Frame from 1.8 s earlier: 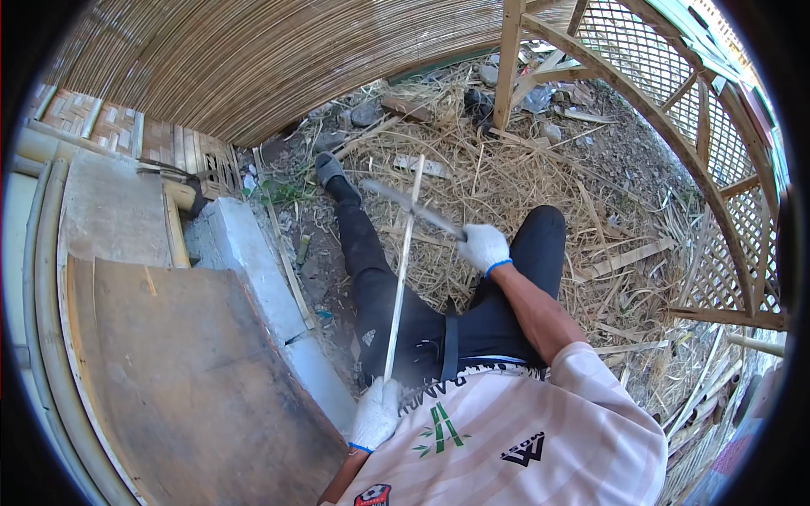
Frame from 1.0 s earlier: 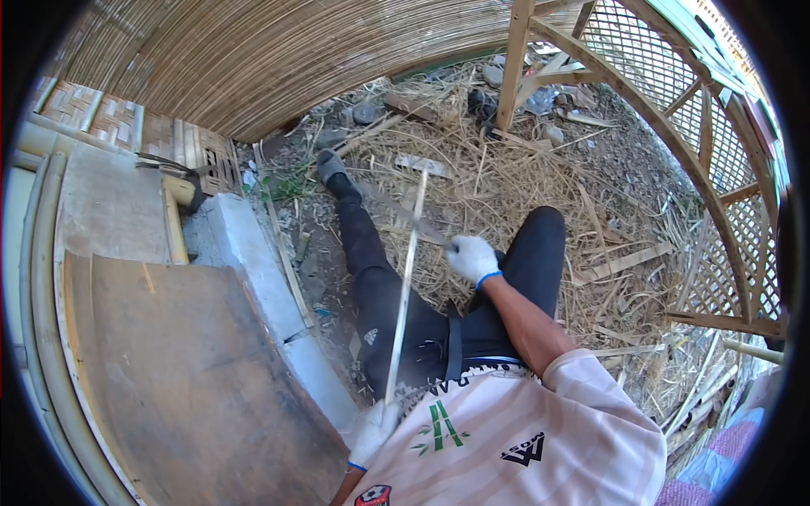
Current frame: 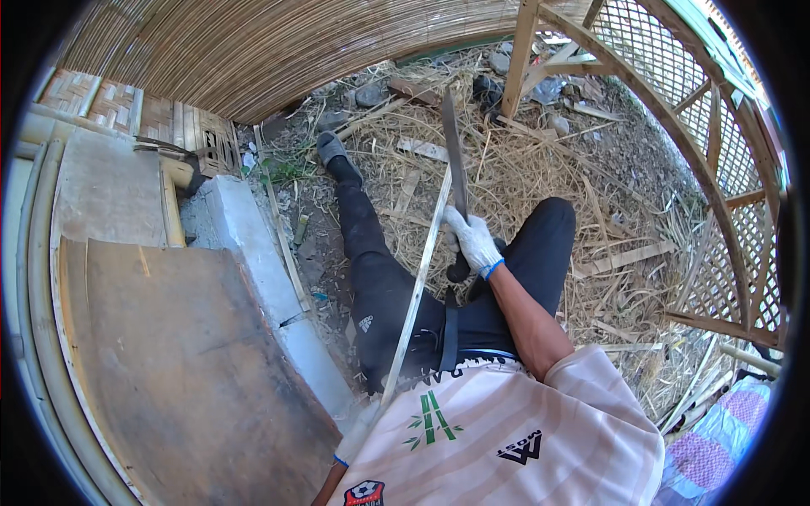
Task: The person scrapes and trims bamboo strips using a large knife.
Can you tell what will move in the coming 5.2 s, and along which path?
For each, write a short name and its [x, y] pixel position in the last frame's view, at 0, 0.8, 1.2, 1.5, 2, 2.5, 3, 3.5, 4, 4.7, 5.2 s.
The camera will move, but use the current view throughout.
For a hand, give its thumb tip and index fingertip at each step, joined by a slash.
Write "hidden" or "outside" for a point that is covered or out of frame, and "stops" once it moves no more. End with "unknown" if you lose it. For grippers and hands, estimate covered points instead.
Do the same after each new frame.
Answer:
large steel knife: [457, 177] [392, 268] [395, 278] [406, 251] [414, 232] [402, 237] [413, 218] [402, 242] [389, 269] [425, 229] [435, 214]
long pale bamboo strip: [415, 301] [402, 281] [402, 281] [399, 291] [402, 290] [400, 295] [394, 302] [400, 281] [387, 260] [403, 284] [413, 284]
left hand: [385, 403]/[386, 408] [406, 294]/[416, 293] [407, 296]/[415, 306] [405, 304]/[413, 313] [408, 314]/[413, 323] [405, 329]/[410, 339] [401, 345]/[408, 354] [398, 355]/[406, 362] [389, 298]/[401, 305] [408, 325]/[413, 342] [411, 331]/[415, 345]
right hand: [447, 211]/[442, 227] [433, 279]/[442, 270] [436, 286]/[433, 278] [440, 265]/[443, 259] [448, 253]/[452, 250] [444, 256]/[446, 250] [449, 246]/[453, 243] [481, 221]/[488, 235] [432, 274]/[436, 265] [456, 251]/[457, 242] [457, 241]/[461, 240]

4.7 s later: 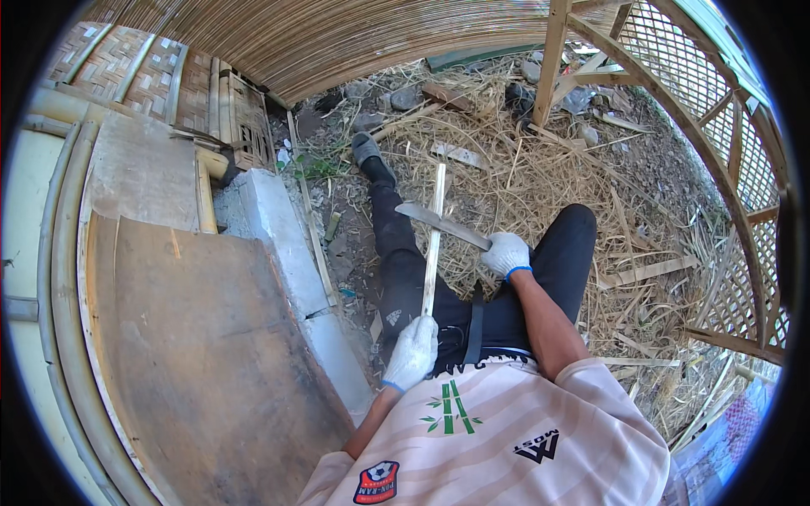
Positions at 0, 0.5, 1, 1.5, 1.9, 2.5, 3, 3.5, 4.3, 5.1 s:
large steel knife: [453, 229] [464, 215] [466, 203] [491, 208] [432, 228] [432, 244] [430, 259] [468, 211] [424, 269] [428, 277]
long pale bamboo strip: [430, 278] [440, 280] [439, 281] [423, 278] [410, 282] [416, 279] [419, 284] [430, 290] [417, 271] [414, 273]
left hand: [432, 319]/[435, 337] [434, 326]/[437, 341] [435, 337]/[435, 352] [424, 334]/[432, 341] [413, 331]/[416, 342] [418, 319]/[422, 332] [417, 327]/[418, 341] [423, 338]/[422, 353] [417, 304]/[416, 328] [415, 300]/[418, 320]
right hand: [483, 252]/[483, 244] [484, 242]/[488, 241] [480, 236]/[485, 236] [478, 232]/[484, 234] [455, 254]/[462, 256] [465, 266]/[469, 263] [462, 271]/[467, 267] [482, 240]/[490, 242] [462, 275]/[462, 270] [460, 281]/[459, 271]

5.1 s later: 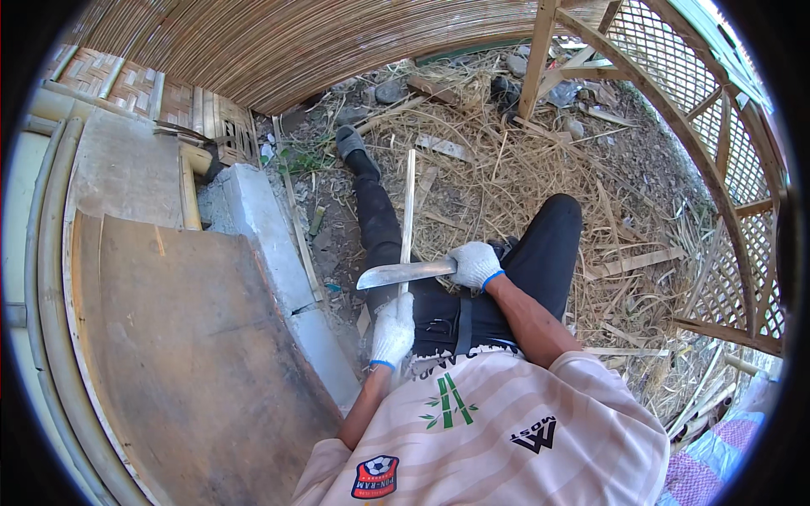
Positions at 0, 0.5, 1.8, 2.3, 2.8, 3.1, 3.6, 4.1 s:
large steel knife: [419, 271] [432, 233] [435, 233] [433, 231] [432, 219] [447, 216] [429, 242] [453, 214]
long pale bamboo strip: [405, 267] [412, 268] [408, 272] [420, 274] [410, 267] [422, 275] [410, 266] [421, 268]
left hand: [406, 294]/[409, 314] [416, 303]/[419, 318] [411, 309]/[415, 326] [419, 315]/[419, 330] [413, 304]/[421, 320] [418, 312]/[420, 327] [412, 307]/[413, 322] [418, 316]/[418, 330]
right hand: [451, 275]/[450, 265] [458, 256]/[462, 254] [461, 253]/[470, 253] [458, 249]/[468, 247] [454, 245]/[459, 245] [457, 241]/[462, 245] [457, 255]/[461, 252] [468, 234]/[473, 236]

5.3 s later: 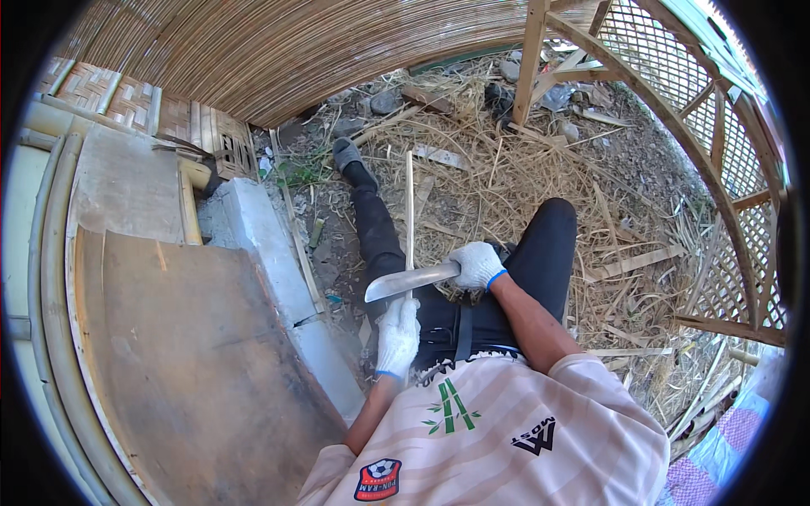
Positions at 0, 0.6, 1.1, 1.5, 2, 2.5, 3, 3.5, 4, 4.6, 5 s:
large steel knife: [423, 276] [432, 261] [459, 212] [447, 219] [452, 211] [477, 217] [453, 207] [456, 214] [422, 252] [425, 262] [421, 259]
long pale bamboo strip: [409, 269] [415, 264] [432, 269] [430, 266] [422, 267] [352, 213] [232, 196] [321, 217] [397, 263] [410, 262] [408, 254]
left hand: [411, 302]/[420, 304] [423, 296]/[426, 301] [430, 304]/[432, 308] [432, 306]/[432, 314] [424, 304]/[423, 312] [362, 257]/[376, 260] [270, 239]/[288, 222] [322, 202]/[341, 210] [401, 251]/[403, 261] [408, 267]/[411, 277] [404, 268]/[409, 279]
right hand: [454, 277]/[454, 267] [457, 272]/[456, 264] [464, 250]/[469, 250] [465, 249]/[470, 247] [468, 238]/[474, 241] [465, 237]/[477, 248] [457, 237]/[464, 238] [464, 241]/[472, 240] [452, 266]/[456, 256] [459, 265]/[460, 255] [458, 262]/[460, 254]

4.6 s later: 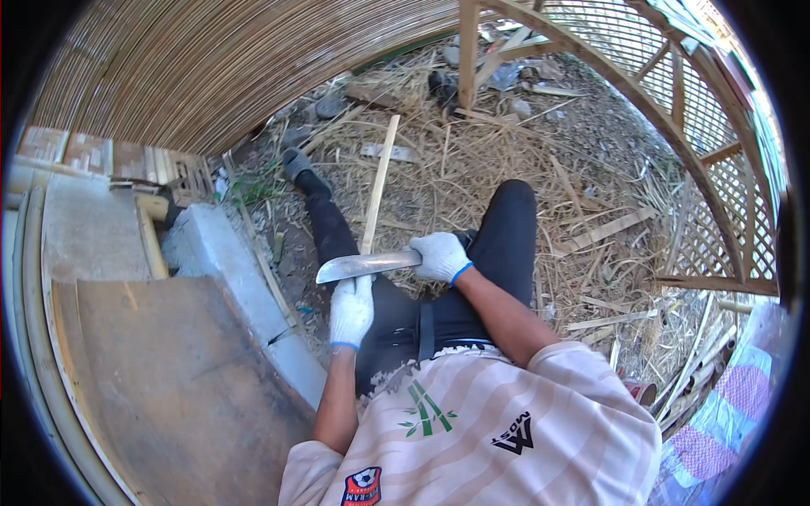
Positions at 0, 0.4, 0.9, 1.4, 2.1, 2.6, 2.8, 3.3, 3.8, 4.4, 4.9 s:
large steel knife: [382, 262] [377, 260] [379, 254] [460, 166] [368, 263] [383, 249] [414, 216] [396, 221] [385, 263] [448, 180] [441, 187]
long pale bamboo strip: [363, 266] [361, 257] [357, 252] [373, 250] [367, 266] [369, 270] [385, 274] [365, 269] [378, 264] [377, 265] [384, 268]
left hand: [362, 271]/[368, 279] [358, 272]/[366, 282] [357, 263]/[361, 274] [367, 271]/[372, 277] [368, 269]/[381, 276] [371, 277]/[382, 286] [383, 289]/[396, 296] [367, 283]/[382, 293] [376, 276]/[390, 288] [377, 285]/[391, 300] [381, 283]/[390, 300]
right hand: [416, 260]/[417, 250] [415, 258]/[417, 248] [415, 262]/[417, 253] [451, 189]/[458, 203] [403, 266]/[409, 258] [413, 261]/[420, 255] [420, 238]/[429, 239] [424, 239]/[429, 234] [418, 268]/[415, 259] [444, 195]/[451, 206] [437, 204]/[444, 212]

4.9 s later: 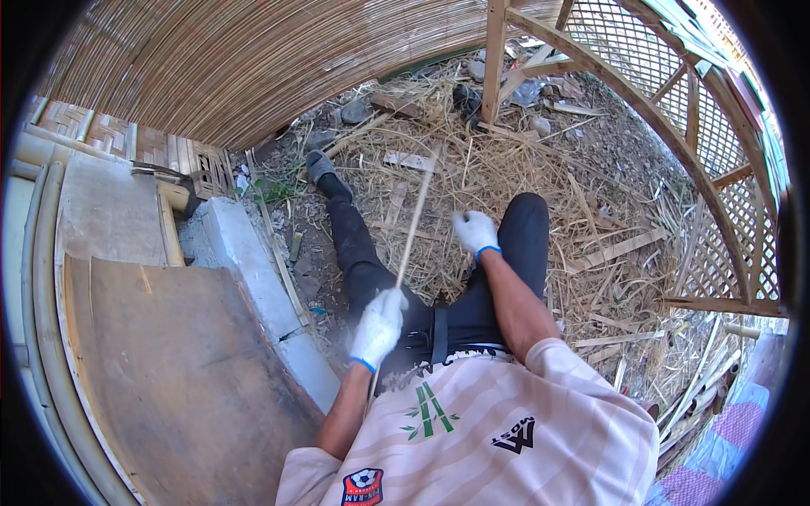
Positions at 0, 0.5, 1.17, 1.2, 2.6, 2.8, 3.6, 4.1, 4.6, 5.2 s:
large steel knife: [457, 200] [456, 203] [475, 192] [466, 198] [487, 180] [409, 251] [429, 199] [445, 179] [450, 191] [461, 165]
long pale bamboo strip: [400, 275] [398, 268] [386, 270] [384, 269] [390, 275] [394, 275] [396, 281] [395, 282] [392, 278] [414, 264]
left hand: [397, 289]/[404, 306] [393, 285]/[402, 303] [382, 292]/[393, 308] [380, 288]/[392, 305] [384, 297]/[397, 317] [386, 293]/[397, 313] [393, 300]/[403, 322] [389, 307]/[398, 326] [386, 309]/[398, 329] [400, 312]/[423, 330]
right hand: [452, 216]/[459, 225] [447, 223]/[458, 232] [461, 210]/[469, 225] [454, 217]/[462, 228] [465, 201]/[471, 213] [439, 256]/[440, 251] [447, 233]/[451, 228] [448, 204]/[455, 210] [446, 209]/[456, 221] [433, 191]/[433, 202]

